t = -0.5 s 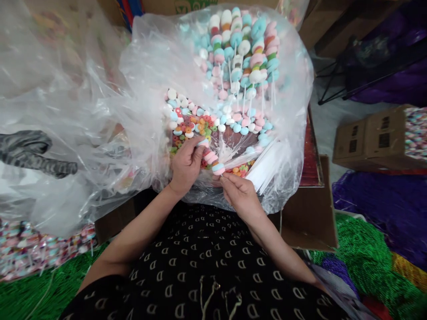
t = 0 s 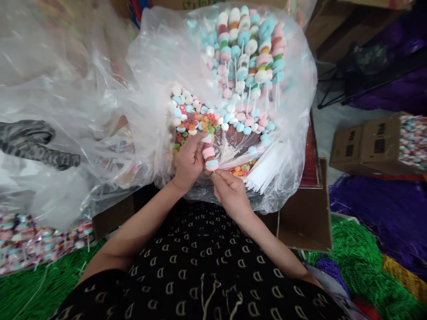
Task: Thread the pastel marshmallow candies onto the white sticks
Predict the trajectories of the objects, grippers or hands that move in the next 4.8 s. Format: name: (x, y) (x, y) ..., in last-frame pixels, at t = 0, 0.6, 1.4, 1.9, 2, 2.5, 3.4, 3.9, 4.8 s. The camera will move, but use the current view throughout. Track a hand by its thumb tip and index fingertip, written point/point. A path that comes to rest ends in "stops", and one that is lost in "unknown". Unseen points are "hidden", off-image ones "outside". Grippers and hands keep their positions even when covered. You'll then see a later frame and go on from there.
pink and blue candy skewer: (210, 157) (211, 160) (202, 159) (201, 147) (212, 125) (212, 45) (207, 49) stops
pastel marshmallow: (207, 139) (202, 140) (195, 139) (196, 122) (197, 96) (206, 22) (201, 29) stops
left hand: (204, 142)/(209, 135) (197, 118)/(206, 138) (194, 126)/(194, 136) (194, 110)/(201, 123) (187, 109)/(199, 103) (202, 153)/(209, 150) (204, 155)/(211, 153) (205, 155)/(211, 153) (177, 127)/(180, 125)
right hand: (209, 172)/(203, 180) (217, 174)/(214, 171) (207, 173)/(203, 178) (210, 170)/(206, 180) (225, 155)/(219, 166) (221, 57)/(218, 72) (261, 167)/(249, 169) (258, 169)/(251, 170) (241, 161)/(231, 157)

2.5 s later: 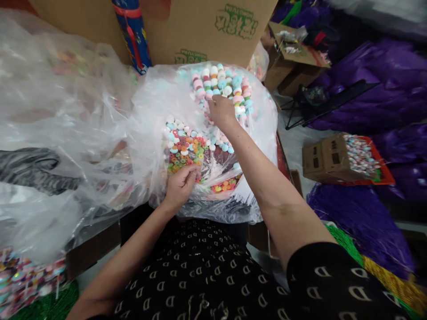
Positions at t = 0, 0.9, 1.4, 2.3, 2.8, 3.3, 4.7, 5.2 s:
white stick: hidden hidden hidden (225, 173) (200, 152) (193, 149) (203, 172) (205, 174)
blue and white marshmallow: hidden hidden hidden hidden (181, 152) (176, 155) (192, 160) (196, 163)
left hand: (195, 172)/(201, 168) (197, 173)/(202, 171) (198, 173)/(203, 171) (171, 149)/(174, 147) (183, 151)/(184, 148) (176, 153)/(173, 152) (195, 162)/(193, 153) (200, 166)/(197, 156)
right hand: (207, 97)/(205, 107) (246, 181)/(236, 184) (244, 183)/(238, 185) (229, 177)/(220, 174) (200, 154)/(193, 155) (191, 152)/(192, 156) (209, 182)/(196, 178) (211, 184)/(199, 183)

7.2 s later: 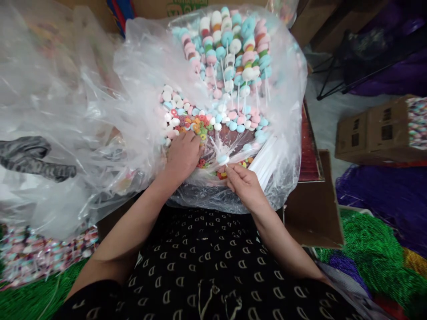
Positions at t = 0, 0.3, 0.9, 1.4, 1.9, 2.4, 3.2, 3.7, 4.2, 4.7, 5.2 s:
white stick: (221, 150) (217, 156) (212, 160) (213, 160) (211, 160) (211, 159) (209, 145) (231, 124) (224, 125) (217, 127) (210, 129)
blue and white marshmallow: (222, 159) (221, 164) (216, 166) (217, 167) (217, 169) (216, 168) (216, 155) (235, 129) (217, 124) (215, 127) (214, 135)
green gummy ring: hidden (199, 139) (200, 144) (205, 146) (204, 146) (202, 145) (212, 149) (231, 124) (224, 125) (216, 126) (208, 128)
white marshmallow: hidden hidden hidden hidden hidden hidden hidden hidden (174, 122) (184, 135) (201, 141)
left hand: (200, 147)/(201, 146) (197, 140)/(197, 138) (202, 147)/(198, 142) (206, 149)/(204, 143) (206, 144)/(204, 141) (202, 141)/(199, 142) (211, 148)/(216, 146) (172, 137)/(178, 138) (173, 134)/(175, 134) (182, 129)/(180, 131) (203, 139)/(199, 136)
right hand: (222, 166)/(219, 173) (220, 171)/(217, 179) (217, 173)/(211, 180) (217, 174)/(210, 180) (218, 178)/(210, 181) (218, 177)/(210, 181) (214, 161)/(212, 171) (229, 132)/(231, 145) (221, 128)/(220, 130) (220, 131)/(217, 132) (206, 142)/(201, 138)

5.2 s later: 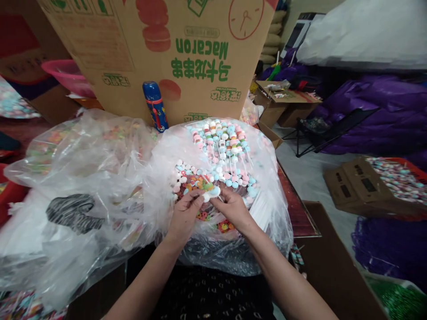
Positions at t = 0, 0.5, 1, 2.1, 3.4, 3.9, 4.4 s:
white stick: (211, 188) (212, 188) (211, 193) (209, 213) (212, 217) (212, 218) (216, 215)
blue and white marshmallow: (215, 192) (214, 193) (214, 198) (215, 224) (217, 225) (215, 225) (217, 221)
green gummy ring: (210, 187) (211, 187) (210, 191) (211, 216) (213, 218) (212, 218) (215, 214)
white marshmallow: (206, 197) (205, 197) (205, 202) (203, 200) (205, 203) (207, 204) (214, 208)
left hand: (207, 197)/(204, 193) (206, 205)/(209, 192) (206, 205)/(210, 196) (202, 200)/(205, 192) (203, 208)/(207, 196) (203, 208)/(210, 199) (208, 213)/(218, 203)
right hand: (209, 198)/(205, 194) (206, 199)/(207, 199) (208, 205)/(208, 195) (215, 229)/(221, 245) (217, 233)/(212, 240) (213, 231)/(208, 240) (213, 226)/(214, 241)

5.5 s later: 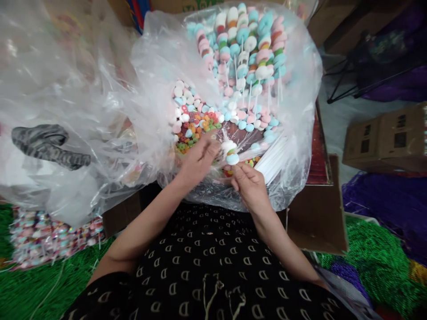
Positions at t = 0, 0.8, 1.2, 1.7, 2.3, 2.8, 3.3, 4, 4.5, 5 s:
white stick: (230, 151) (232, 151) (225, 151) (257, 143) (257, 144) (245, 146) (223, 158) (253, 146) (246, 148) (221, 160)
blue and white marshmallow: (232, 159) (235, 160) (228, 160) (258, 151) (258, 153) (247, 156) (229, 166) (255, 156) (249, 158) (226, 168)
green gummy ring: (231, 153) (233, 153) (226, 154) (258, 144) (257, 146) (246, 149) (225, 160) (254, 148) (248, 150) (223, 163)
white marshmallow: (228, 147) (231, 147) (223, 149) (256, 138) (256, 139) (244, 142) (221, 154) (252, 142) (245, 143) (219, 157)
orange-red gummy ring: hidden hidden (197, 134) (247, 167) hidden hidden hidden hidden hidden hidden
orange-red gummy ring: hidden hidden hidden hidden hidden (207, 145) (209, 140) (232, 164) hidden hidden
left hand: (215, 142)/(220, 134) (195, 142)/(197, 143) (196, 135)/(195, 135) (239, 166)/(243, 167) (201, 144)/(204, 142) (204, 146)/(206, 145) (209, 140)/(205, 137) (229, 159)/(232, 159) (208, 151)/(208, 151) (211, 139)/(210, 138)
right hand: (229, 163)/(224, 172) (233, 164)/(226, 171) (227, 165)/(223, 174) (257, 156)/(249, 164) (257, 158)/(249, 165) (246, 162)/(238, 167) (229, 172)/(226, 181) (253, 161)/(245, 168) (248, 164)/(239, 170) (228, 174)/(226, 184)

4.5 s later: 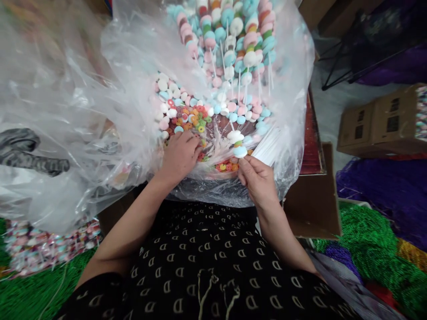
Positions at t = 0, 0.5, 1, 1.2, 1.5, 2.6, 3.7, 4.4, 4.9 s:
white stick: (237, 142) (212, 156) (214, 154) (214, 155) (215, 155) (222, 159) (244, 163) (249, 147) (238, 149)
blue and white marshmallow: (240, 152) (218, 164) (220, 163) (218, 164) (220, 164) (228, 167) (249, 171) (252, 159) (243, 160)
green gummy ring: (238, 144) (214, 159) (216, 157) (215, 158) (217, 158) (224, 161) (245, 165) (250, 152) (240, 153)
white marshmallow: (235, 137) (210, 153) (212, 151) (212, 153) (213, 152) (219, 153) (240, 157) (247, 142) (236, 145)
red gummy ring: hidden (200, 136) (203, 138) (204, 139) (209, 142) (217, 145) (219, 153) hidden hidden
left hand: (199, 147)/(200, 147) (200, 135)/(199, 134) (202, 140)/(200, 136) (202, 141)/(202, 137) (207, 145)/(209, 141) (212, 148)/(208, 134) (218, 154)/(223, 147) (193, 145)/(195, 143) (195, 141)/(195, 140)
right hand: (239, 158)/(231, 165) (219, 170)/(218, 180) (220, 169)/(215, 177) (218, 170)/(216, 179) (219, 169)/(215, 178) (229, 173)/(227, 183) (251, 177)/(251, 191) (252, 164)/(251, 175) (242, 165)/(241, 176)

